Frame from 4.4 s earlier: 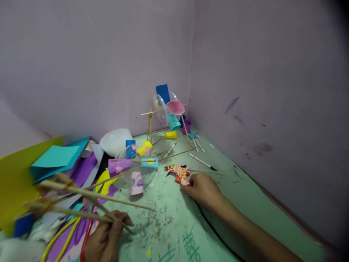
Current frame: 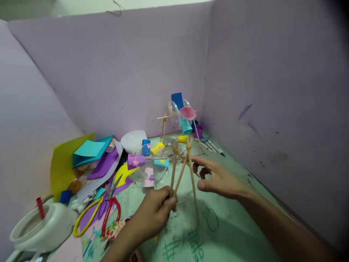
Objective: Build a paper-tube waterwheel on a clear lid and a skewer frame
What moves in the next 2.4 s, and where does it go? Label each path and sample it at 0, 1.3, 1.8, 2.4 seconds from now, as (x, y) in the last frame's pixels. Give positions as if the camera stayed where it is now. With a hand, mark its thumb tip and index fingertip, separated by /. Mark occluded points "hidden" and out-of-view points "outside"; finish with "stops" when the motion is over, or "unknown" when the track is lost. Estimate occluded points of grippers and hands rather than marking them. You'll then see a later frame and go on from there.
joined wooden skewer frame: (183, 173) (181, 193) stops
left hand: (177, 199)/(174, 210) (141, 172)/(138, 178) (145, 170)/(144, 175) (99, 165)/(102, 167)
right hand: (192, 183)/(183, 163) (180, 176)/(179, 179) (188, 181)/(185, 180) (190, 195)/(189, 200)

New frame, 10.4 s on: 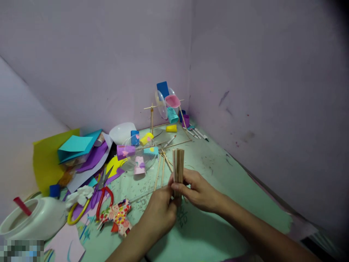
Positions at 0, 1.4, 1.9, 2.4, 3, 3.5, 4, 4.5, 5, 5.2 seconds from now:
colorful patterned glue gun: (118, 215) (104, 233) (94, 243) hidden hidden hidden hidden hidden hidden hidden
joined wooden skewer frame: (164, 169) (150, 183) (143, 183) (144, 176) stops
bundle of wooden skewers: (178, 175) (205, 166) (199, 173) (197, 148) (187, 141) (185, 142) (198, 175) (202, 177) (206, 178) (206, 178)
clear lid waterwheel with paper tubes: (139, 152) (132, 152) (126, 152) stops
left hand: (177, 199)/(182, 200) (162, 202)/(167, 184) (150, 205)/(158, 186) (187, 146)/(184, 141) (194, 113)/(188, 125) (199, 143)/(193, 148) (202, 168)/(200, 173) (195, 174)/(190, 181) (184, 174)/(183, 181) (179, 174)/(176, 182)
right hand: (174, 185)/(173, 187) (194, 162)/(197, 175) (189, 161)/(190, 170) (192, 144)/(189, 152) (193, 151)/(184, 155) (194, 156)/(188, 163) (206, 143)/(215, 156) (206, 155)/(213, 165) (207, 169)/(206, 171) (207, 165)/(206, 167)

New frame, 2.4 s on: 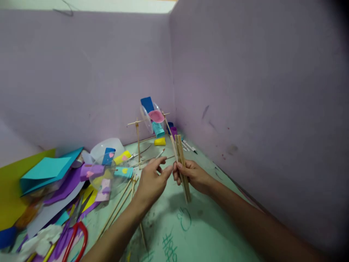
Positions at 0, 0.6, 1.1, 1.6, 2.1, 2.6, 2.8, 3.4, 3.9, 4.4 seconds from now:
bundle of wooden skewers: (182, 167) (171, 160) (171, 160) (188, 196) (192, 198) (197, 198) (197, 197) stops
left hand: (171, 166)/(169, 160) (176, 131)/(171, 143) (185, 161)/(179, 167) (191, 188)/(189, 194) (184, 195)/(180, 204) (173, 196)/(172, 204) (166, 198)/(164, 208) (183, 198)/(179, 209) (182, 199)/(183, 205) (184, 200)/(182, 203)
right hand: (176, 164)/(175, 172) (178, 173)/(169, 176) (180, 177)/(176, 184) (192, 159)/(203, 173) (194, 171)/(203, 183) (197, 187)/(196, 189) (197, 182)/(196, 185) (192, 190)/(197, 193) (200, 188)/(200, 193) (206, 185)/(205, 188)

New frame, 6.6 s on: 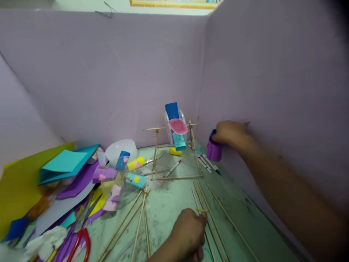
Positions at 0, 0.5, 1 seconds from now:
plain purple paper tube: (214, 151) (98, 146) (70, 193)
plain dark blue paper tube: (213, 136) (104, 127) (90, 174)
left hand: (204, 211)/(206, 240) (204, 214)/(203, 215) (208, 217)/(206, 216)
right hand: (213, 139)/(219, 137) (107, 132)/(110, 135) (125, 176)/(125, 177)

